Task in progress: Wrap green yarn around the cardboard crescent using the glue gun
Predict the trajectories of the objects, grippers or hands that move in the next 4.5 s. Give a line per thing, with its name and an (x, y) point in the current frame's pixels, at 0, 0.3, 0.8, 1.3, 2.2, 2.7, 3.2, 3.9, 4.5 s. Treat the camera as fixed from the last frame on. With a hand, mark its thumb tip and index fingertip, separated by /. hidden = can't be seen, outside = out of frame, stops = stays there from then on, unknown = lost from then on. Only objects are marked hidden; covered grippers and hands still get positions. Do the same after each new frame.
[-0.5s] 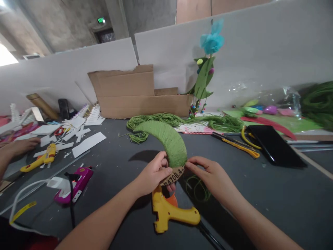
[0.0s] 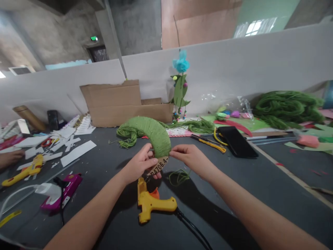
yarn-wrapped cardboard crescent: (156, 135) (158, 140) (156, 141) (155, 144) (137, 137) (136, 146) (143, 152) (138, 160) (138, 156)
loose green yarn strand: (178, 178) (183, 182) (181, 184) (181, 185) (177, 182) (169, 175) (169, 184) (174, 184) (179, 184)
left hand: (160, 160)/(162, 151) (162, 166)/(163, 156) (166, 170)/(164, 158) (167, 175)/(166, 161) (155, 161)/(153, 158) (152, 166)/(152, 164) (162, 175)/(157, 166) (155, 182)/(157, 166) (156, 183)/(161, 183)
right hand: (170, 154)/(170, 159) (172, 160)/(172, 165) (172, 164)/(171, 169) (172, 165)/(173, 171) (169, 166)/(166, 166) (162, 178)/(160, 172) (168, 173)/(168, 179) (166, 183)/(163, 186) (167, 179)/(169, 182)

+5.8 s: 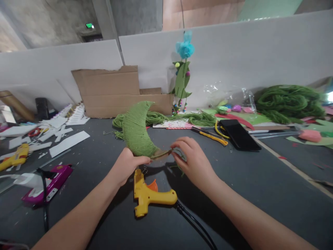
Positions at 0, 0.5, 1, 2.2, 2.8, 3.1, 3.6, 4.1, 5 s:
yarn-wrapped cardboard crescent: (135, 134) (127, 129) (123, 128) (128, 130) (116, 126) (131, 133) (144, 140) (146, 142) (147, 142)
yellow hot glue gun: (148, 196) (151, 195) (170, 156) (171, 155) (151, 192) (152, 202) stops
loose green yarn strand: (181, 163) (159, 162) (159, 162) (159, 162) (159, 162) (159, 162) (174, 163) (171, 161) (169, 163)
left hand: (151, 159)/(152, 154) (142, 151)/(142, 150) (139, 150)/(139, 147) (143, 154)/(143, 151) (135, 147)/(134, 146) (144, 157)/(145, 153) (150, 169)/(153, 165) stops
right hand: (174, 154)/(171, 153) (161, 197)/(155, 192) (163, 164)/(169, 165) (165, 160)/(167, 163) (161, 197)/(160, 190) (161, 178)/(157, 170) (167, 162)/(167, 167) (169, 161)/(166, 162) (169, 162)/(170, 167)

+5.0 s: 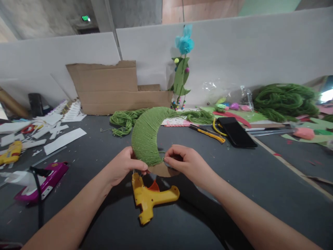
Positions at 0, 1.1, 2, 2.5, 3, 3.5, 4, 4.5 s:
yarn-wrapped cardboard crescent: (144, 139) (120, 147) (130, 141) (137, 137) (137, 135) (142, 135) (142, 133) (120, 122)
loose green yarn strand: (166, 160) (175, 170) (176, 169) (168, 164) (167, 170) stops
left hand: (148, 168)/(151, 161) (146, 167)/(155, 140) (156, 175)/(162, 155) (156, 175)/(161, 165) (155, 174)/(159, 160) (157, 167)/(156, 157) (155, 165)/(154, 156) (140, 145)/(136, 142)
right hand: (167, 159)/(168, 164) (160, 168)/(162, 172) (162, 165)/(166, 168) (162, 165)/(167, 169) (164, 164)/(165, 169) (163, 161)/(163, 165) (163, 160)/(162, 165) (157, 203)/(150, 193)

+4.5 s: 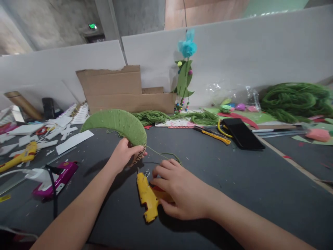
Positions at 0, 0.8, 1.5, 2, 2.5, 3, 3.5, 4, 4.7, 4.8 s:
yarn-wrapped cardboard crescent: (126, 124) (130, 127) (131, 127) (130, 127) (119, 125) (144, 133) (145, 133) (149, 137) (160, 142) (159, 140)
yellow hot glue gun: (148, 197) (174, 154) (172, 155) (173, 153) (152, 190) (157, 192) stops
loose green yarn strand: (168, 156) (168, 156) (168, 156) (168, 156) (168, 156) (168, 162) (172, 170) (174, 170) (169, 156) (168, 156)
left hand: (145, 146)/(141, 143) (147, 149)/(144, 143) (149, 149)/(145, 144) (149, 149)/(145, 144) (140, 143)/(136, 140) (158, 163)/(157, 155) (159, 164)/(157, 155) (156, 161)/(160, 157) (163, 166)/(165, 150) (163, 168)/(164, 146)
right hand: (162, 202)/(155, 192) (167, 160)/(165, 159) (165, 160)/(167, 165) (166, 157)/(167, 159) (162, 200)/(160, 188) (163, 165)/(163, 160) (166, 159)/(168, 162) (168, 158)/(166, 161) (162, 171)/(165, 178) (162, 171)/(164, 179)

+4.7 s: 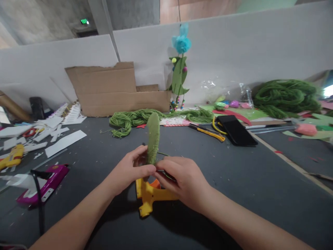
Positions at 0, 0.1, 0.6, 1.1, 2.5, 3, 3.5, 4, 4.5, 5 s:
yarn-wrapped cardboard crescent: (153, 141) (152, 139) (139, 139) (138, 139) (106, 165) (115, 151) (120, 147) (126, 146) (126, 149) (126, 150)
loose green yarn strand: (163, 155) (162, 155) (162, 155) (161, 156) hidden hidden (166, 182) (183, 181) (186, 183) (185, 184)
left hand: (156, 167)/(159, 149) (156, 168)/(158, 145) (143, 167)/(155, 148) (143, 161)/(153, 145) unknown
right hand: (155, 171)/(158, 179) (155, 172)/(158, 180) (159, 168)/(158, 172) (162, 165)/(164, 171) (160, 166)/(163, 173) (159, 167)/(163, 174) (165, 163)/(163, 168) (170, 151)/(169, 154) (171, 156)/(175, 158) (170, 158)/(173, 159)

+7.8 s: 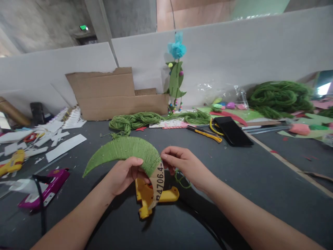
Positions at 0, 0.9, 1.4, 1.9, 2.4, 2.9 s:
yarn-wrapped cardboard crescent: (134, 149) (130, 150) (126, 145) (125, 140) (134, 137) (122, 147)
loose green yarn strand: (182, 178) (182, 176) (177, 178) (176, 179) (159, 160) (162, 179)
left hand: (144, 162)/(151, 166) (148, 161)/(154, 169) (143, 159)/(150, 164) (141, 152)/(149, 156) (154, 148)/(151, 142) (153, 159)/(149, 139)
right hand: (162, 154)/(162, 161) (163, 153)/(164, 161) (158, 147)/(158, 158) (155, 149)/(157, 152) (161, 155)/(157, 156) (162, 160)/(157, 162)

